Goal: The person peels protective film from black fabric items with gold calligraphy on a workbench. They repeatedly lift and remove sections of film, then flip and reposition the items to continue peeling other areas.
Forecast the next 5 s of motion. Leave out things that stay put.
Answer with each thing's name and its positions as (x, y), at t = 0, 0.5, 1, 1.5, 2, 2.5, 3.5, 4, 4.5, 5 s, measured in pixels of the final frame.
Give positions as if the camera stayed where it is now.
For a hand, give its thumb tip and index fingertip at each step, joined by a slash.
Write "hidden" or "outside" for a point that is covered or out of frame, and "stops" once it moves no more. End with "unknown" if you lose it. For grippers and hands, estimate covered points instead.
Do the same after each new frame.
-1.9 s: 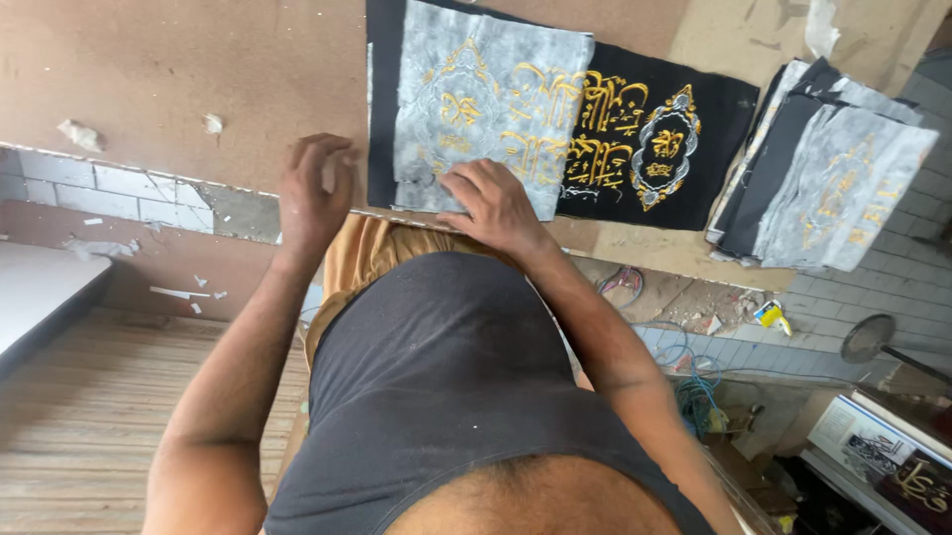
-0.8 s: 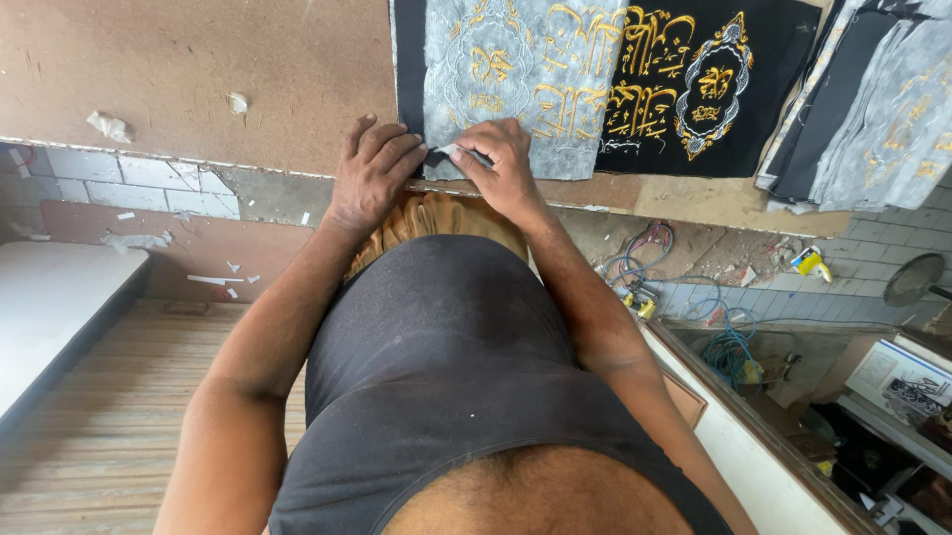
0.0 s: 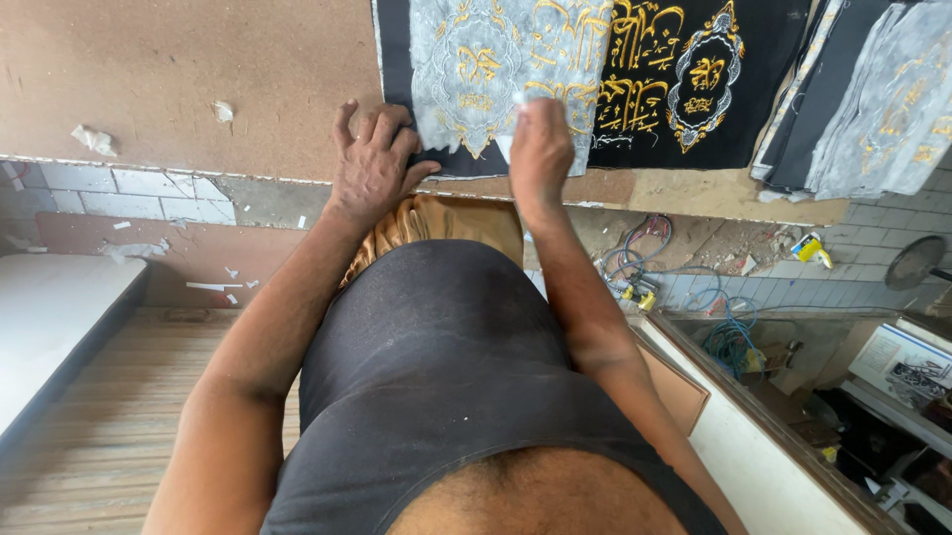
white protective film: (513, 122) (507, 148) (522, 163) (654, 162) (434, 103) outside outside outside outside outside
left hand: (437, 169)/(411, 149) (466, 167)/(422, 85) (467, 171)/(421, 86) (466, 170)/(417, 84) (418, 154)/(407, 107) (427, 158)/(416, 122) (416, 36)/outside (439, 28)/outside (440, 20)/outside (447, 24)/outside
right hand: (521, 103)/(526, 113) (519, 154)/(526, 141) (547, 176)/(576, 143) (678, 168)/(695, 138) (439, 155)/(436, 86) outside outside outside outside outside

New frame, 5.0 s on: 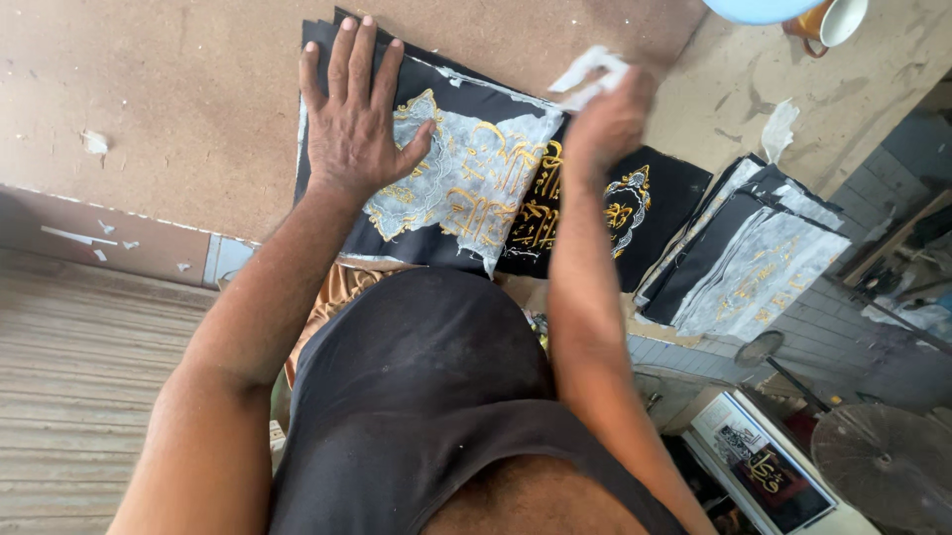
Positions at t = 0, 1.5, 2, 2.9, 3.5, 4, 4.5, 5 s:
white protective film: (592, 77) (513, 106) (562, 102) (497, 68) (830, 46) hidden hidden hidden
left hand: (423, 125)/(387, 53) (456, 165)/(410, 55) (456, 165)/(413, 51) (454, 172)/(401, 48) (454, 166)/(403, 44) (465, 166)/(423, 64) (518, 268)/(548, 207) (519, 274)/(552, 203)
right hand: (611, 87)/(627, 71) (535, 132)/(543, 123) (570, 128)/(583, 116) (504, 86)/(517, 63) (728, 35)/(779, 17) (585, 155)/(624, 142) (524, 264)/(528, 269) (552, 266)/(551, 269)

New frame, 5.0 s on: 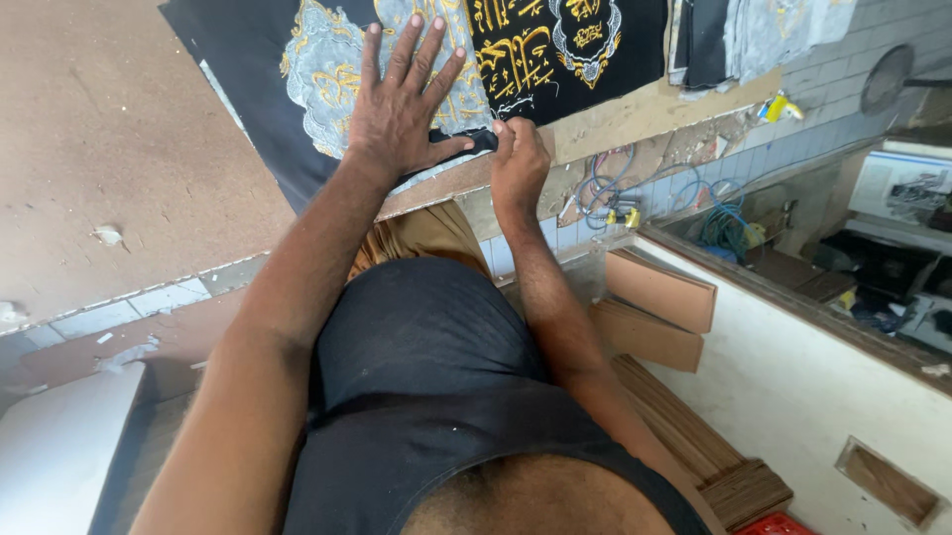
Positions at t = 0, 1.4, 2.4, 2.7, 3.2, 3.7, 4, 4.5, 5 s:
black fabric panel with gold calligraphy: (345, 82) (348, 83) (519, 19) (522, 20) (533, 12) (538, 19) (539, 27) stops
left hand: (473, 151)/(460, 53) (165, 149)/(178, 116) (287, 195)/(267, 170) (473, 105)/(473, 60) (612, 49)/(640, 5) (598, 38)/outside (592, 52)/(615, 10) (356, 130)/(354, 98) (253, 217)/(221, 173)
right hand: (514, 129)/(515, 132) (344, 222)/(332, 185) (566, 62)/(563, 56) (592, 94)/(588, 94) (652, 90)/(631, 99) (651, 67)/(656, 60) (652, 82)/(659, 68) (450, 159)/(457, 135) (293, 223)/(276, 193)

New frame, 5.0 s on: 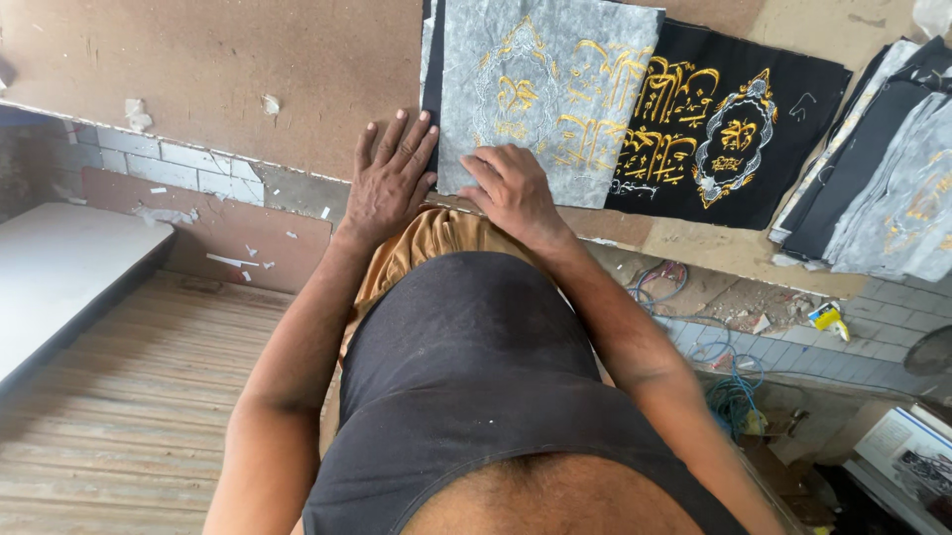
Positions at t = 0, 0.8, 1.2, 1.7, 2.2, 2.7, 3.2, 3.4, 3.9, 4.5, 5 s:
white protective film: (541, 98) (523, 110) (513, 108) (494, 182) (650, 192) (545, 184) (557, 186) (613, 174) (656, 175) (629, 194) (616, 272)
left hand: (434, 176)/(432, 130) (439, 182)/(435, 129) (480, 176)/(456, 111) (485, 161)/(457, 119) (489, 163)/(462, 125) (549, 156)/(547, 101) (541, 159)/(550, 103) (550, 156)/(549, 103) (553, 158)/(551, 104) (554, 157)/(551, 102) (524, 180)/(526, 153)
right hand: (457, 196)/(463, 165) (501, 125)/(515, 126) (518, 130)/(522, 130) (500, 200)/(503, 181) (637, 198)/(652, 187) (552, 187)/(563, 189) (541, 195)/(569, 191) (627, 160)/(630, 169) (668, 180)/(686, 170) (651, 196)/(662, 195) (618, 265)/(620, 267)

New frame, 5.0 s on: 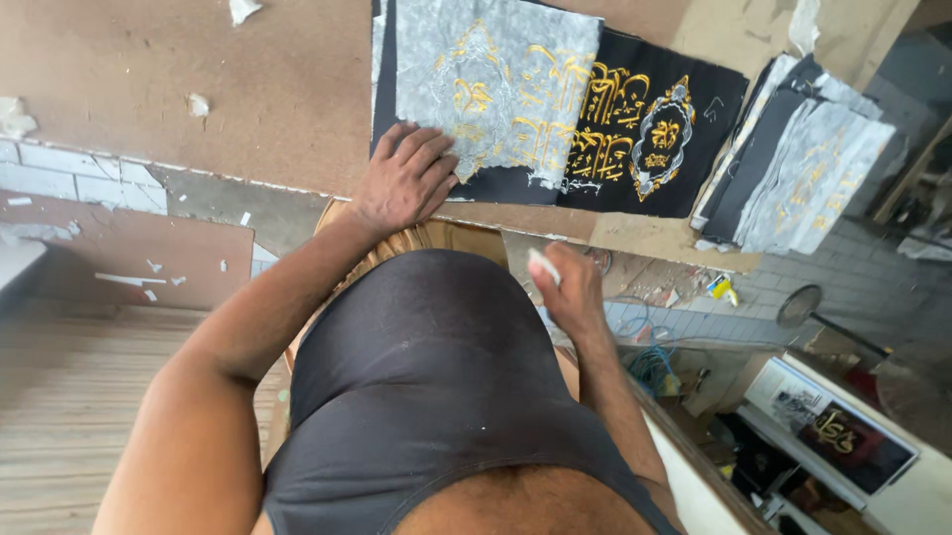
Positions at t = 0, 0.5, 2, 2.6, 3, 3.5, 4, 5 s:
white protective film: (544, 266) (438, 115) outside outside (567, 27) outside hidden hidden
left hand: (451, 180)/(451, 152) (393, 162)/(382, 145) (491, 62)/outside (505, 64)/outside (510, 56)/outside (503, 60)/outside (289, 102)/(284, 85) (272, 193)/(272, 186)
right hand: (546, 259)/(548, 262) (431, 124)/(412, 90) outside outside (542, 31)/(562, 8) outside unknown

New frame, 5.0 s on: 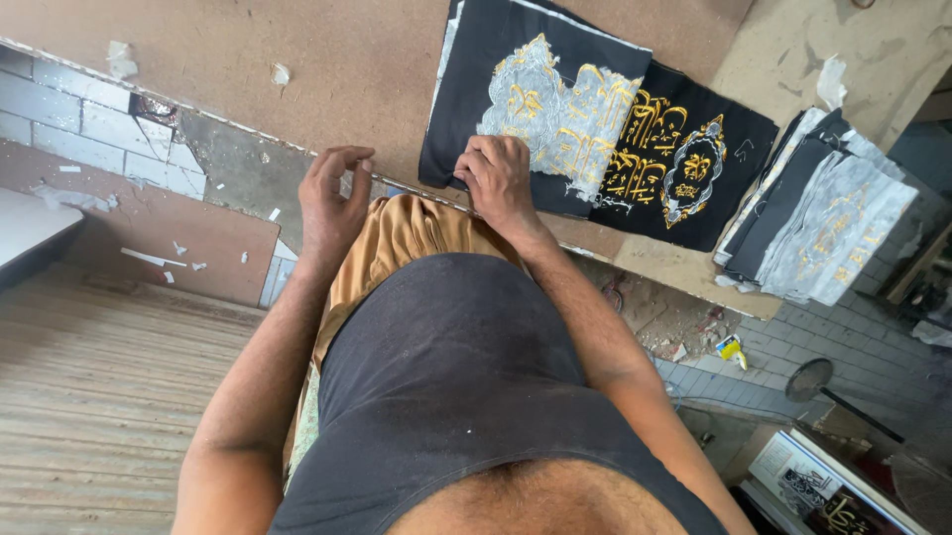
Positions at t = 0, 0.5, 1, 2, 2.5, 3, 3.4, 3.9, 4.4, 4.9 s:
black fabric panel with gold calligraphy: (535, 107) (540, 107) (625, 133) (744, 177) (722, 169) (731, 172) stops
white protective film: hidden hidden (540, 103) (540, 103) (540, 103) (540, 103) (591, 184) (620, 194) (607, 208) (631, 213)
left hand: (366, 160)/(367, 154) (476, 138)/(439, 108) (594, 193)/(603, 157) (594, 189)/(607, 121) (604, 184)/(608, 118) (565, 157)/(565, 100) (566, 169)/(568, 109) stops
right hand: (458, 168)/(464, 167) (508, 156)/(501, 148) (676, 133)/(675, 121) (711, 209)/(749, 180) (729, 219)/(760, 198) (585, 201)/(612, 187) (622, 179)/(623, 182) (652, 182)/(657, 180) (619, 205)/(638, 210) (644, 202)/(640, 210)

